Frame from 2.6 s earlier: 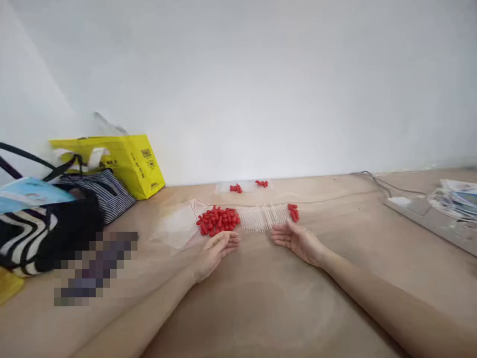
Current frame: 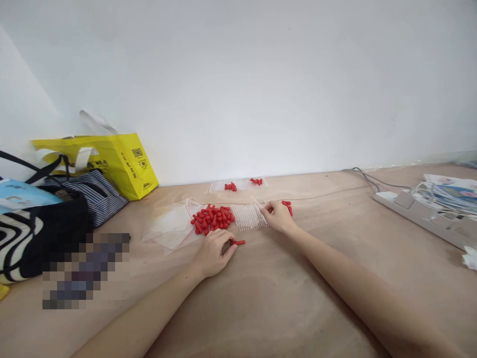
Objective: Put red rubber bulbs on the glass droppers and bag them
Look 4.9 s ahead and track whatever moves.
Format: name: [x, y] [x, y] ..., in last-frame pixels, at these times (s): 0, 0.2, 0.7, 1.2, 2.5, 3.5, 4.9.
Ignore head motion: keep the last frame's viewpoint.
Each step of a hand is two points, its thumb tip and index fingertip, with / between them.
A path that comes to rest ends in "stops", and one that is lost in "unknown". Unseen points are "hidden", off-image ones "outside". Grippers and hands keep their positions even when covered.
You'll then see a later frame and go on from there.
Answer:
glass dropper tube: [259, 207] [258, 231] [254, 240] stops
left hand: [235, 244]/[236, 245] [238, 245]/[241, 236] [242, 241]/[244, 242] [240, 240]/[242, 239] [245, 238]/[247, 239] [247, 242]/[246, 238] [245, 241]/[245, 242]
right hand: [263, 211]/[264, 215] [266, 232]/[269, 234] [260, 245]/[256, 235] [259, 240]/[261, 239] [258, 237]/[258, 242] stops

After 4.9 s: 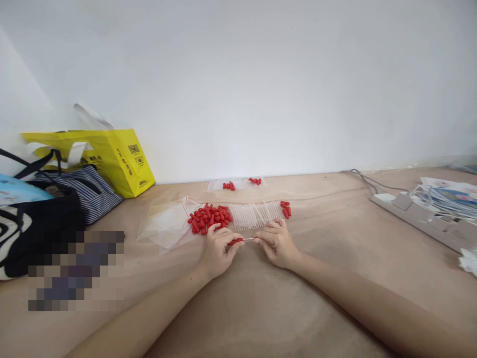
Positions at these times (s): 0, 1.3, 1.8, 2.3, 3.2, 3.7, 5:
red rubber bulb: [236, 242] [298, 212] [295, 202] stops
glass dropper tube: [250, 240] hidden [295, 210] stops
red rubber bulb: hidden hidden hidden [281, 207] [243, 241] stops
glass dropper tube: hidden hidden hidden hidden hidden [264, 202] [250, 240]
left hand: [242, 241]/[243, 243] [237, 239]/[239, 239] [238, 239]/[239, 241] [239, 239]/[242, 232] [244, 244]/[248, 241] [244, 242]/[244, 242] [243, 241]/[244, 243]
right hand: [256, 239]/[254, 244] [293, 212]/[293, 217] [289, 211]/[288, 207] [278, 210]/[275, 207] [263, 207]/[269, 207] [265, 204]/[266, 205] [263, 240]/[256, 243]

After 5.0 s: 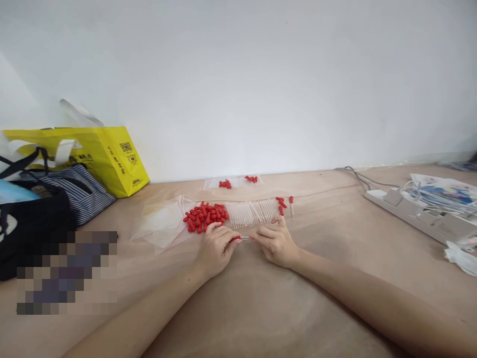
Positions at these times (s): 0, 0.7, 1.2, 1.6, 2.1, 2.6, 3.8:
red rubber bulb: [236, 239] [236, 241] [236, 238] [237, 237] [241, 226] [283, 201] [280, 200]
glass dropper tube: [247, 238] [248, 239] [249, 236] [249, 236] [253, 227] [289, 207] [290, 210]
left hand: [240, 239]/[240, 241] [243, 241]/[243, 243] [240, 239]/[240, 239] [238, 237]/[238, 241] [242, 244]/[239, 222] [238, 244]/[240, 225] [240, 242]/[241, 229]
right hand: [259, 238]/[252, 241] [255, 238]/[247, 241] [255, 237]/[249, 237] [255, 236]/[249, 237] [258, 228]/[254, 226] [289, 208]/[292, 204] [256, 229]/[255, 231]

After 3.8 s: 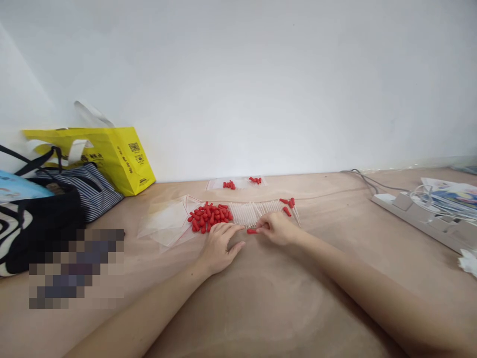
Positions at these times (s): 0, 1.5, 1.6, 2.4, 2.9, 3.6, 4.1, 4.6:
red rubber bulb: [252, 231] [239, 235] [238, 234] [240, 241] [240, 243] [253, 215] [287, 201] hidden
glass dropper tube: hidden [253, 233] [252, 233] [252, 241] [252, 242] [265, 222] [291, 209] hidden
left hand: [243, 243]/[245, 230] [242, 238]/[245, 235] [242, 237]/[244, 235] [244, 242]/[245, 245] [245, 244]/[245, 247] [240, 236]/[241, 224] [241, 240]/[244, 235] [241, 242]/[244, 243]
right hand: [260, 230]/[258, 233] [265, 236]/[256, 235] [265, 237]/[255, 235] [262, 241]/[255, 243] [258, 242]/[253, 246] [270, 224]/[268, 227] [288, 208]/[292, 213] [287, 208]/[285, 208]

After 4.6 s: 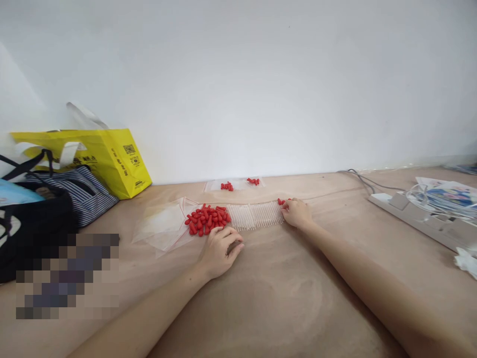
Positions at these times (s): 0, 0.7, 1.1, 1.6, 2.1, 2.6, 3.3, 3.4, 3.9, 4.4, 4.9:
red rubber bulb: [234, 245] [255, 257] [267, 268] [241, 239] [237, 240] [240, 237] [241, 244] [241, 244] [240, 240] [242, 244] [237, 241]
glass dropper tube: hidden hidden hidden [272, 204] [257, 226] [249, 236] [251, 243] stops
left hand: [240, 245]/[243, 245] [248, 251]/[249, 241] [268, 278]/[266, 266] [241, 240]/[246, 239] [241, 242]/[242, 242] [240, 238]/[246, 235] [242, 242]/[247, 246] [242, 242]/[247, 244] [242, 238]/[245, 241] [246, 242]/[246, 246] [243, 243]/[242, 243]
right hand: [286, 209]/[284, 209] [274, 210]/[275, 212] [280, 209]/[284, 208] [274, 203]/[274, 208] [265, 225]/[257, 226] [256, 240]/[251, 240] [259, 242]/[252, 244] [259, 241]/[251, 243] [259, 240]/[252, 242] [256, 242]/[250, 245] [258, 240]/[254, 242]

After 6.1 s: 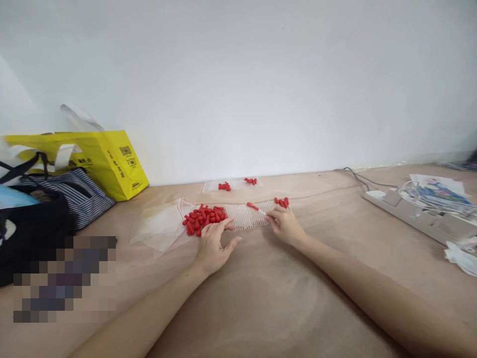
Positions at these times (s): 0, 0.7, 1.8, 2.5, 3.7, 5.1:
red rubber bulb: [252, 206] [275, 202] stops
glass dropper tube: [264, 214] [282, 209] hidden hidden hidden [284, 214]
red rubber bulb: hidden hidden [261, 225] [256, 233] [226, 250] [230, 240]
glass dropper tube: hidden hidden hidden hidden [261, 223] [244, 239]
left hand: [238, 238]/[235, 220] [238, 240]/[240, 233] [239, 243]/[242, 231] [241, 246]/[244, 241] [235, 252]/[235, 255] [233, 241]/[236, 239]
right hand: [268, 217]/[265, 220] [279, 209]/[283, 209] [258, 225]/[260, 229] [279, 208]/[283, 212] [268, 226]/[269, 225] [252, 240]/[250, 244]

